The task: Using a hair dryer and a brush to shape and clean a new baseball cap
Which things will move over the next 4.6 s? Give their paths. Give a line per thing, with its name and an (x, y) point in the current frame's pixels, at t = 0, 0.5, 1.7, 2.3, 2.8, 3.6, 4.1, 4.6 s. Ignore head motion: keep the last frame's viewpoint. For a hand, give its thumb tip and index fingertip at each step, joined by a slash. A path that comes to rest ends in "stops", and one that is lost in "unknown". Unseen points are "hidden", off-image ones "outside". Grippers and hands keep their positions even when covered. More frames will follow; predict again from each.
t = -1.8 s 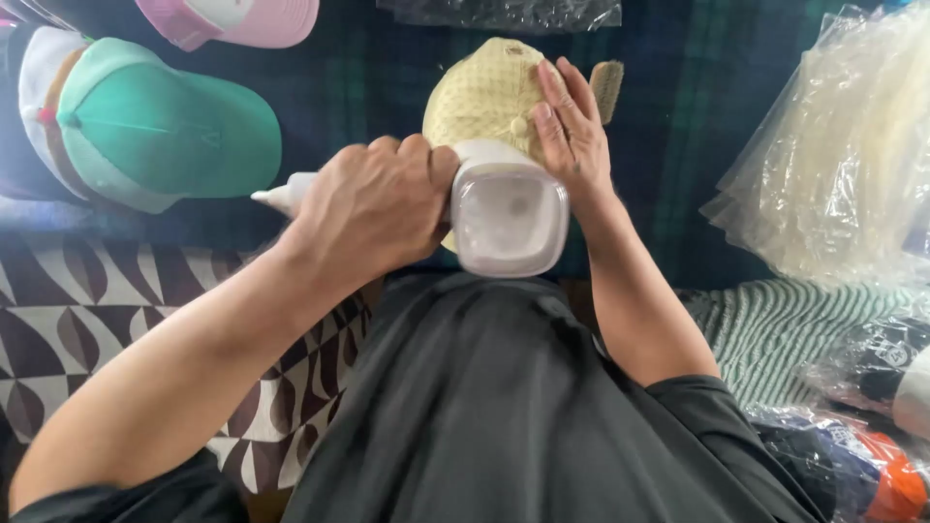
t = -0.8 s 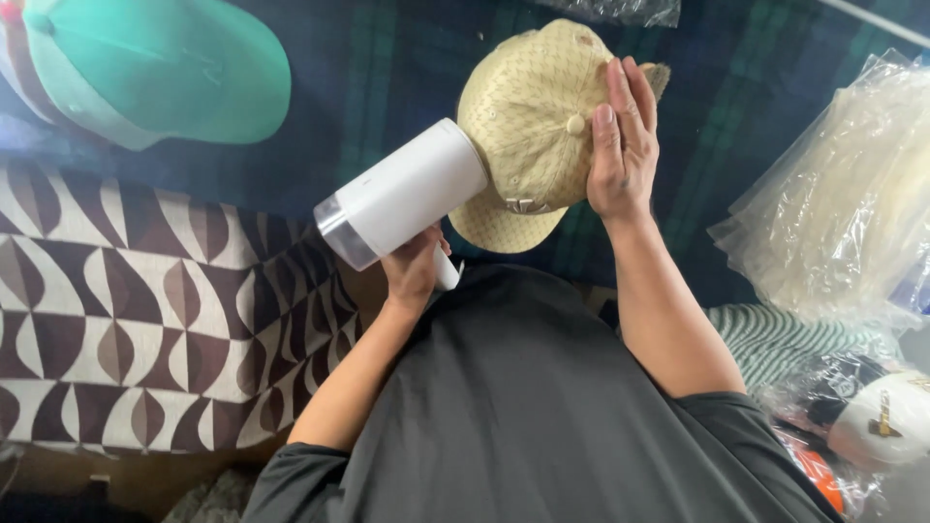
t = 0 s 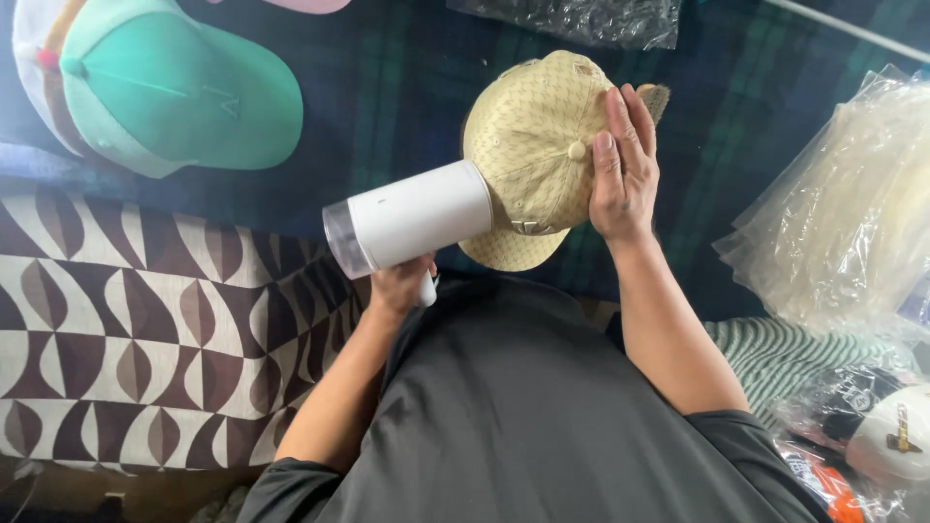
white handheld steamer (hair-dryer shaped): (411, 218) (420, 181) (524, 187) (644, 270) (555, 232) (600, 252) (637, 247) (723, 140)
left hand: (422, 223)/(414, 222) (424, 223)/(341, 173) (540, 261)/(529, 200) (453, 205)/(419, 172) (462, 212)/(465, 201) (468, 214)/(467, 216) stops
right hand: (606, 136)/(610, 95) (600, 141)/(610, 99) (522, 346)/(542, 243) (654, 339)/(671, 294) (590, 290)/(613, 244) (630, 303)/(644, 265) (658, 322)/(669, 279) (682, 192)/(706, 239)

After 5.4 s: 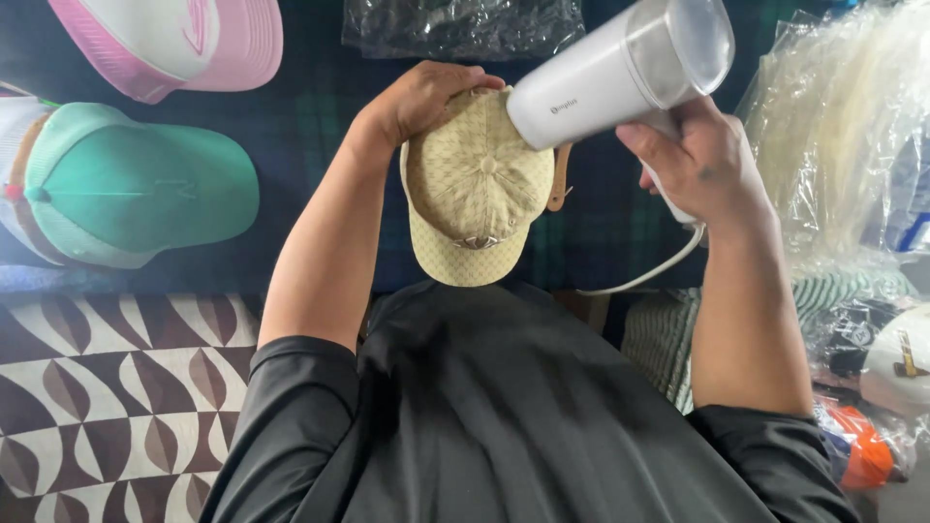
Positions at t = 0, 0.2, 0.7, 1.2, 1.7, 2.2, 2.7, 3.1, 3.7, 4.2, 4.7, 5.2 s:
white handheld steamer (hair-dryer shaped): (618, 76) (593, 126) (613, 81) (548, 47) (608, 114) (607, 141) (641, 136) (601, 200) (587, 121) (585, 110) (595, 46) (634, 162)
left hand: (478, 82)/(502, 89) (482, 75)/(498, 93) (473, 72)/(487, 92) (473, 86)/(485, 94) (469, 78)/(479, 76) stops
right hand: (625, 129)/(635, 89) (607, 194)/(627, 167) (638, 105)/(631, 129) (577, 102)/(587, 85) (629, 133)/(618, 158) (622, 166)/(604, 188) (648, 175)/(638, 171) (603, 253)/(621, 234) (586, 186)/(607, 158) (585, 177)/(605, 155) (614, 82)/(622, 87) (649, 196)/(642, 203)

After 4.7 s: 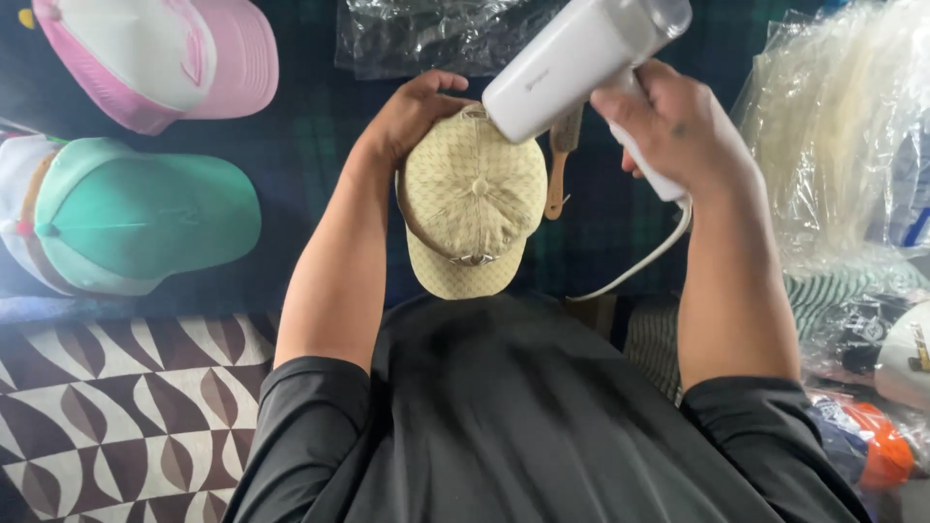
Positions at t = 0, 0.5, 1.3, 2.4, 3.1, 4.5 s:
white handheld steamer (hair-dryer shaped): (581, 58) (628, 169) (611, 208) (594, 274) (627, 222) (565, 266)
left hand: (474, 104)/(468, 87) (462, 99)/(469, 85) (459, 98)/(467, 80) (426, 239)/(426, 236) (407, 238)/(400, 222) (496, 148)/(505, 133)
right hand: (601, 94)/(611, 97) (644, 202)/(638, 209) (629, 233)/(611, 247) (580, 319)/(603, 316) (632, 265)/(612, 249) (528, 275)/(543, 262)

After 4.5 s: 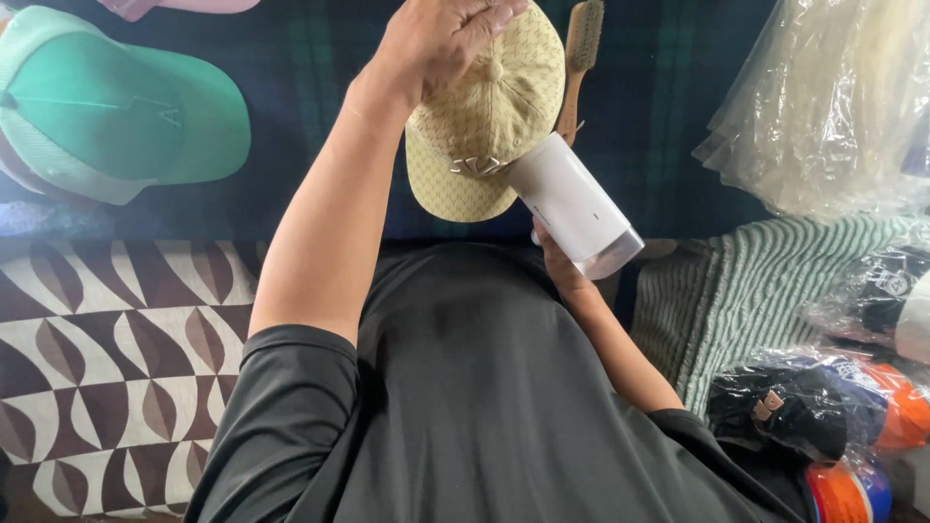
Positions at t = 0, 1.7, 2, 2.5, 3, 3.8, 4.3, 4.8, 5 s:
white handheld steamer (hair-dryer shaped): (575, 205) (632, 139) (639, 47) (670, 100) (378, 178) (507, 133) (577, 134) (370, 192) (381, 199)
left hand: (510, 8)/(520, 2) (509, 0)/outside (499, 1)/outside (514, 173)/(503, 109) (390, 255)/(358, 200) (466, 181)/(420, 152) (505, 153)/(487, 118) (411, 225)/(403, 217) (414, 226)/(396, 198)
right hand: (536, 216)/(552, 200) (648, 180)/(626, 146) (625, 103)/(630, 114) (582, 173)/(592, 164) (504, 30)/(501, 39) outside outside stops

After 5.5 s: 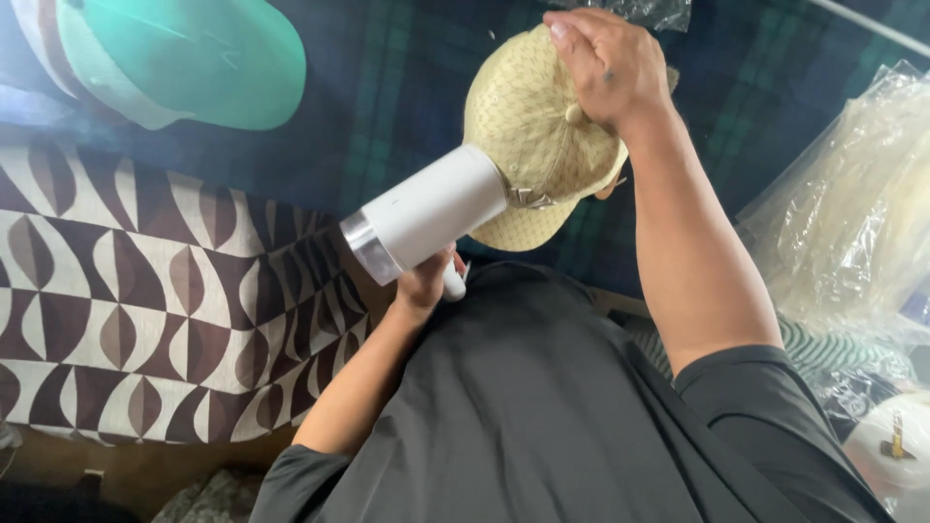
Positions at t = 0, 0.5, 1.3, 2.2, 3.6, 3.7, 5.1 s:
white handheld steamer (hair-dryer shaped): (426, 212) (400, 151) (495, 121) (381, 182) (744, 248) (739, 254) (625, 249)
left hand: (452, 240)/(451, 228) (429, 194)/(424, 188) (497, 183)/(466, 88) (390, 213)/(377, 203) (640, 328)/(664, 268) (562, 280)/(564, 266) (450, 187)/(457, 192)

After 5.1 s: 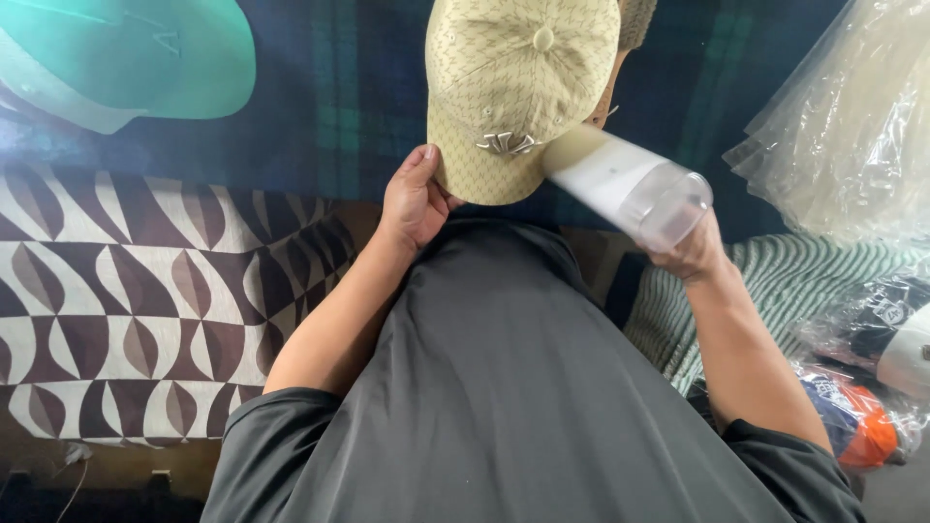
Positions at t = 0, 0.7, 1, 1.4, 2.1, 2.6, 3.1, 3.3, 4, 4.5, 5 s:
white handheld steamer (hair-dryer shaped): (625, 185) (424, 185) (425, 191) (448, 199) (616, 188) (459, 190) (683, 191) (628, 164) (672, 152) (738, 37) (703, 1)
left hand: (430, 149)/(438, 153) (397, 145)/(442, 152) (397, 145)/(444, 151) (389, 145)/(439, 150) (427, 152)/(438, 150) (431, 157)/(438, 151) outside outside outside outside outside
right hand: (608, 251)/(623, 214) (454, 234)/(479, 186) (454, 236)/(482, 198) (486, 244)/(507, 198) (645, 193)/(640, 176) (502, 215)/(500, 183) (641, 248)/(690, 195) (623, 218)/(683, 165) (655, 204)/(716, 160) (708, 97)/(713, 94) (670, 89)/(704, 66)

